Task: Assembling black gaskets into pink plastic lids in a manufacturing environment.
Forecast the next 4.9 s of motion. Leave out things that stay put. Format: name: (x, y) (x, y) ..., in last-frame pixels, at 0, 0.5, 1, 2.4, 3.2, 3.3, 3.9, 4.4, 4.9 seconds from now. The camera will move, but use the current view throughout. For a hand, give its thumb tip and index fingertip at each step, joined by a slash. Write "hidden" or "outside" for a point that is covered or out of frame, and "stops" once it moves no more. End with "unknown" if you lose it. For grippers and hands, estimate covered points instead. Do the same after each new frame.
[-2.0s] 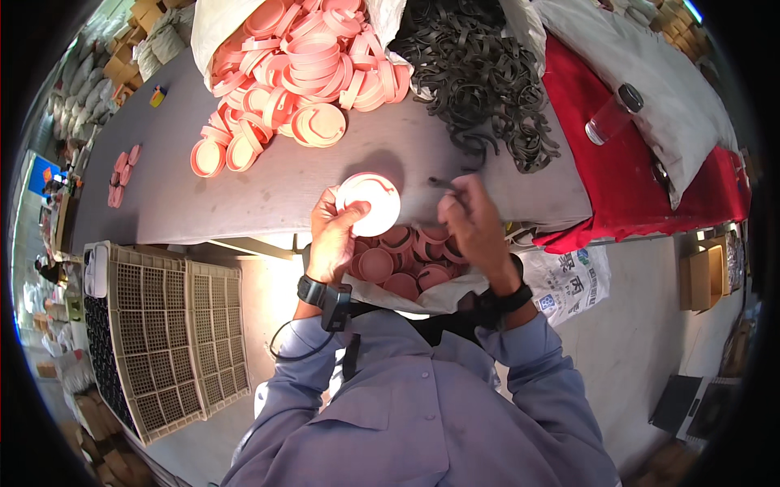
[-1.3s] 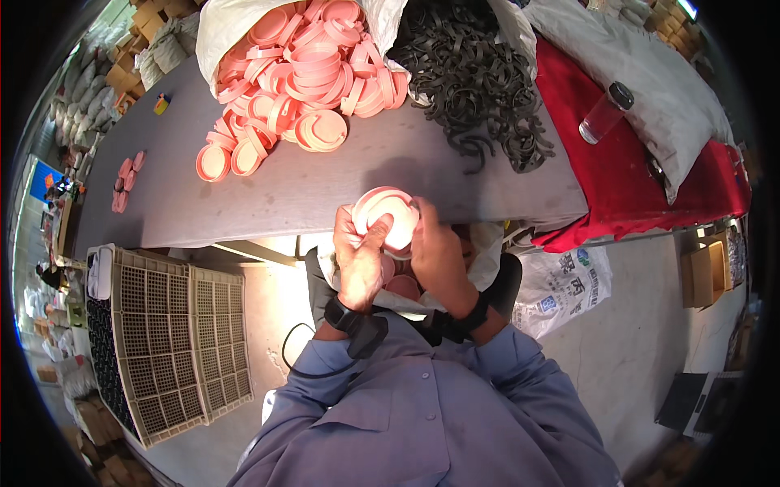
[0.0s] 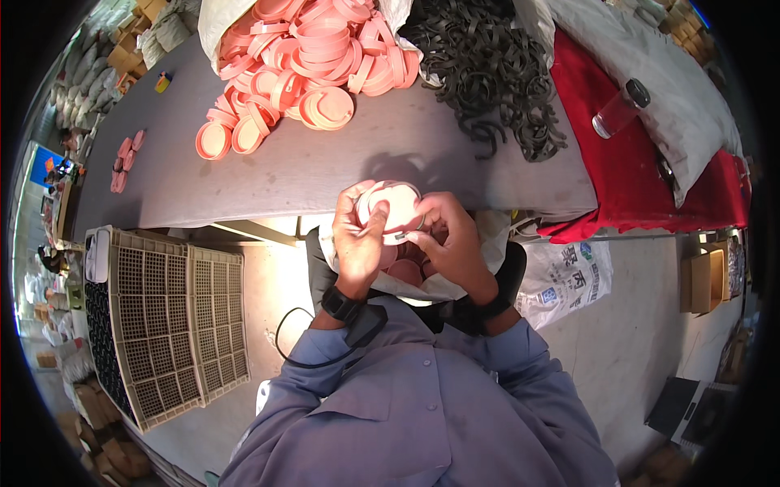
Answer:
pink plastic lid: (390, 209) (400, 254) (418, 241) hidden hidden hidden hidden hidden hidden
black curved gasket: (414, 197) (419, 250) (423, 242) hidden hidden hidden hidden hidden hidden
pink plastic lid: (329, 107) (329, 107) (329, 107) (412, 210) (400, 217) (401, 218) (387, 248) (412, 255) hidden
black curved gasket: hidden hidden hidden (428, 207) (414, 227) (414, 231) (404, 238) (413, 265) hidden
left hand: (382, 203)/(374, 183) (402, 250)/(390, 227) (398, 234)/(398, 217) (415, 193)/(422, 180) (395, 187)/(403, 182) (398, 188)/(407, 184) (389, 244)/(384, 223) (404, 252)/(406, 226) (324, 117)/(293, 115)
right hand: (416, 234)/(419, 209) (412, 281)/(414, 245) (439, 252)/(434, 219) (435, 202)/(436, 179) (421, 242)/(419, 230) (420, 241)/(417, 234) (404, 267)/(408, 242) (433, 262)/(423, 232) (475, 145)/(470, 136)

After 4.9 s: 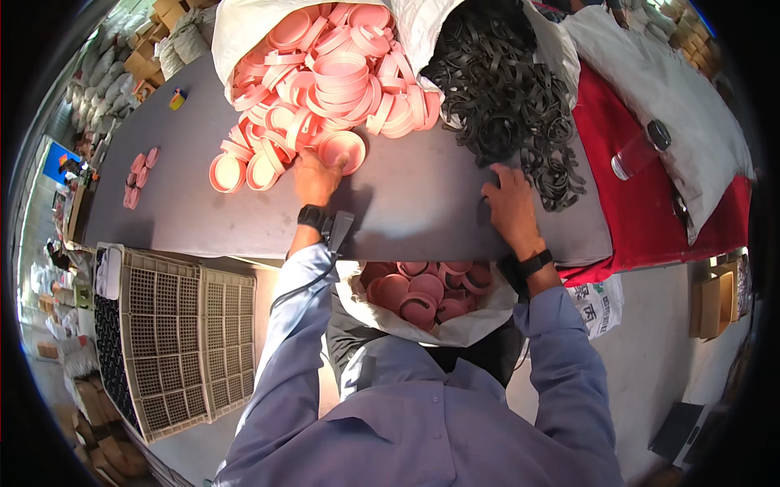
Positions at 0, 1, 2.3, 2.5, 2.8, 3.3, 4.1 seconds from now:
pink plastic lid: (341, 152) (424, 241) (419, 298) (418, 298) (413, 294) (414, 302) hidden
black curved gasket: (492, 183) (429, 217) (430, 302) (430, 279) (422, 296) (435, 282) hidden
white sack of assembled lids: (424, 300) (424, 300) (424, 300) (424, 300) (424, 300) (424, 300) (443, 306)
left hand: (344, 157)/(312, 152) (423, 224)/(405, 209) (420, 258)/(429, 251) (416, 256)/(424, 251) (410, 244)/(416, 239) (403, 276)/(404, 263) (358, 270)/(342, 259)
right hand: (496, 194)/(491, 184) (441, 224)/(439, 211) (429, 284)/(435, 254) (431, 283)/(429, 258) (431, 300)/(425, 293) (422, 301)/(432, 273) (485, 300)/(496, 280)

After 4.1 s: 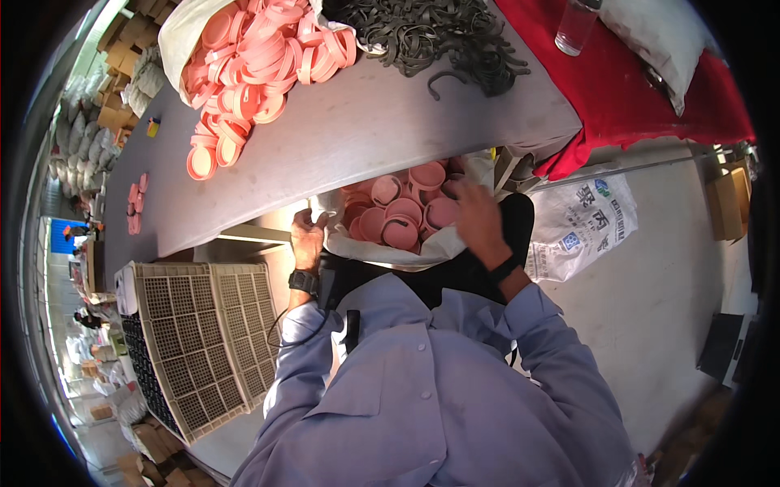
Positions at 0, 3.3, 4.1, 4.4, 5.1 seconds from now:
white sack of assembled lids: (400, 217) (416, 216) stops
left hand: (325, 216)/(311, 212) (330, 250)/(331, 249) (343, 208)/(343, 215) (384, 218)/(383, 225) (587, 305)/(582, 311)
right hand: (455, 208)/(458, 183) (496, 241)/(499, 236) (414, 365)/(423, 356) (480, 414)/(480, 406) (592, 473)/(594, 468)

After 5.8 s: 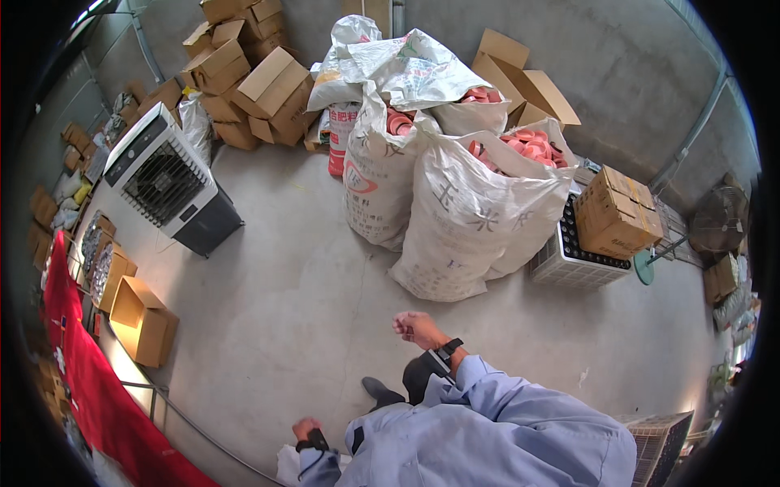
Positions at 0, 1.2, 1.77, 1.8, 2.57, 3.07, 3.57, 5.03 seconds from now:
empty white woven sack: (414, 71) (386, 48) (382, 51) (388, 59) (388, 59) (388, 59) (388, 59) hidden
left hand: (318, 420)/(318, 419) (268, 244)/(265, 248) (254, 186)/(256, 189) (254, 185)/(255, 188) (259, 160)/(260, 162) (292, 180)/(292, 184) (375, 254)/(372, 257) (498, 399)/(499, 397)
right hand: (403, 321)/(398, 321) (420, 45)/(424, 44) (414, 48)/(415, 53) (415, 54)/(420, 61) (423, 78)/(423, 80) (372, 251)/(373, 253) (338, 374)/(339, 376) (377, 449)/(375, 449)

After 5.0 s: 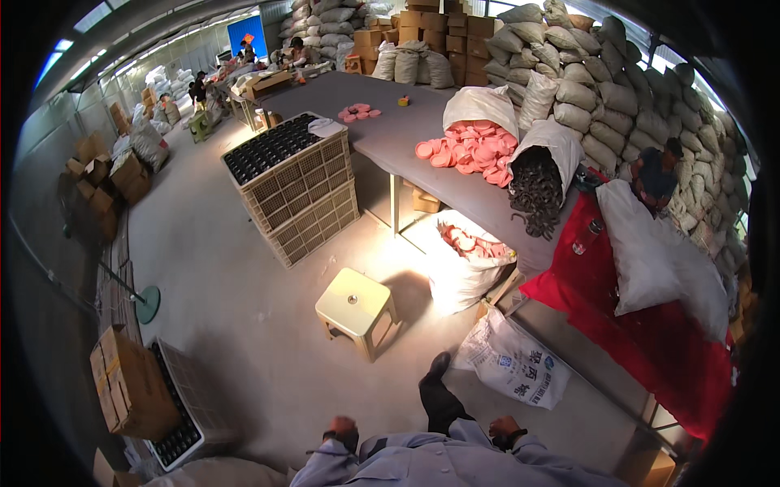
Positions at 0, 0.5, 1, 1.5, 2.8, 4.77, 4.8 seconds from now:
left hand: (356, 428)/(354, 427) (375, 355)/(377, 354) (404, 295)/(405, 298) (372, 272)/(372, 277) (352, 247)/(349, 253) (452, 155)/(452, 153) (452, 156)/(453, 154)
right hand: (486, 433)/(488, 432) (487, 349)/(485, 349) (491, 376)/(485, 378) (477, 319)/(473, 324) (464, 321)/(463, 328) (480, 116)/(495, 104) (480, 115)/(494, 103)

